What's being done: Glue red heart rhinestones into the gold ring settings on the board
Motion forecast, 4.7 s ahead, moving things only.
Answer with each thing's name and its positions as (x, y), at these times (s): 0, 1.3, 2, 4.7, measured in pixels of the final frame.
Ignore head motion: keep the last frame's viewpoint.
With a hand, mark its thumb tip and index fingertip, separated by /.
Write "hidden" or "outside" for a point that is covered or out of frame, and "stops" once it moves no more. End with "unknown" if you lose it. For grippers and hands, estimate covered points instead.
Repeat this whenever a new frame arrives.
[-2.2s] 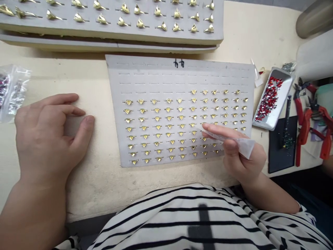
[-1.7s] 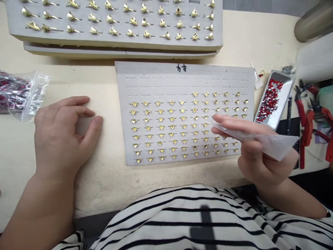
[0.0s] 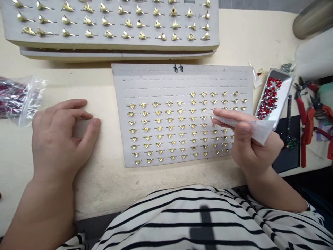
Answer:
translucent cone-shaped glue bag: (251, 128) (233, 133) (252, 128) (268, 119)
right hand: (236, 126)/(224, 114) (218, 134)/(208, 120) (239, 126)/(223, 120) (256, 115)/(238, 109)

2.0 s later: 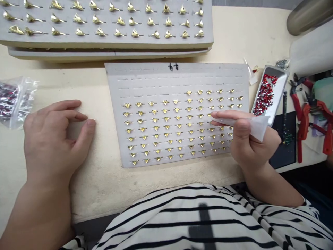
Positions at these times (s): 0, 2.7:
translucent cone-shaped glue bag: (248, 125) (263, 115)
left hand: (100, 119)/(90, 122) (94, 123)/(89, 116)
right hand: (234, 123)/(219, 117) (252, 112)/(234, 106)

